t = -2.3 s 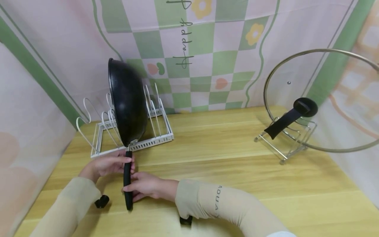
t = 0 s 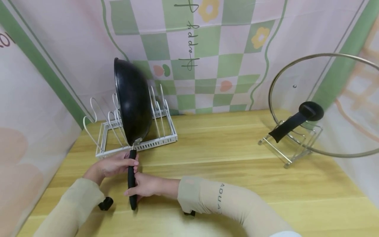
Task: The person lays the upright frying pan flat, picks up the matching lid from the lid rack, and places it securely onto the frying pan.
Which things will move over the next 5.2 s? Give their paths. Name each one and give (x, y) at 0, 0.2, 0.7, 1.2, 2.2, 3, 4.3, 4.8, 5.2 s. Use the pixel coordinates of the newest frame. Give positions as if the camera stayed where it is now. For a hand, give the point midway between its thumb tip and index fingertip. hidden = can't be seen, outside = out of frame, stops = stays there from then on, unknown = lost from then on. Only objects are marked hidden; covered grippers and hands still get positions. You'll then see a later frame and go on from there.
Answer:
black frying pan: (133, 109) (133, 107) (131, 102) (128, 101) (124, 94) (120, 87) (119, 75) (123, 72) (135, 66)
left hand: (145, 164) (146, 163) (148, 160) (150, 158) (151, 153) (151, 150) (152, 145) (158, 143) (163, 141)
right hand: (135, 191) (136, 190) (140, 188) (142, 183) (145, 176) (145, 171) (145, 167) (151, 172) (156, 173)

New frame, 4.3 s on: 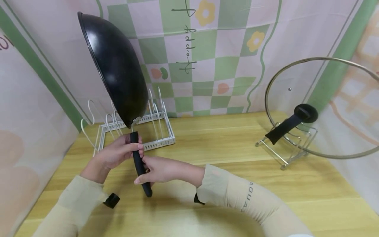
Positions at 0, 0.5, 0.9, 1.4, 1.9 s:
black frying pan: (117, 78) (121, 75) (133, 69) (142, 66) (154, 66)
left hand: (150, 147) (155, 145) (160, 143) (164, 142) (169, 141)
right hand: (143, 169) (149, 174) (154, 174) (157, 176) (160, 178)

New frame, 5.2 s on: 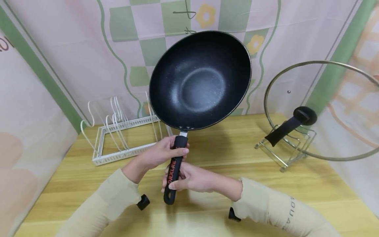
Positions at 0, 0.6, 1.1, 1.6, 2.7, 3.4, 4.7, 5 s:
black frying pan: (199, 86) (207, 96) (210, 102) (215, 107) (215, 118) (213, 123) (211, 131) (210, 132)
left hand: (196, 151) (199, 156) (201, 160) (203, 162) (203, 168) (204, 170) (205, 174) (205, 175)
right hand: (175, 182) (176, 187) (178, 191) (179, 192) (177, 196) (180, 198) (183, 200) (184, 200)

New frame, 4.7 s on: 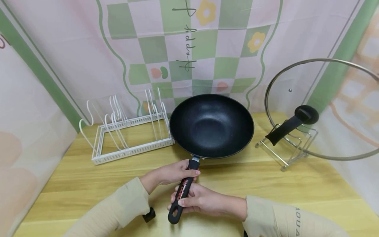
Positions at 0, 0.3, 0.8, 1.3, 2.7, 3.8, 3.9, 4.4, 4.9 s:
right hand: (183, 200) (184, 200) (185, 200) (185, 199) (187, 195) (187, 193) (188, 195) (195, 197) (202, 195)

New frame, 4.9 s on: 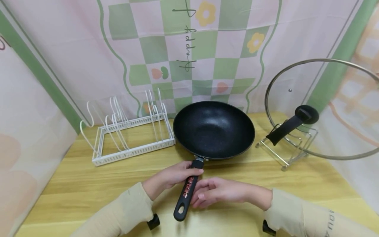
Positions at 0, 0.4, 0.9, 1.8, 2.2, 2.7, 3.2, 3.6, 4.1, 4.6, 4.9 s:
left hand: (209, 173) (209, 173) (206, 173) (204, 174) (201, 174) (199, 173) (200, 165) (216, 149) (239, 126) (261, 118) (278, 121)
right hand: (203, 195) (211, 187) (220, 172) (251, 149) (271, 136) (290, 133) (301, 134) (299, 136) stops

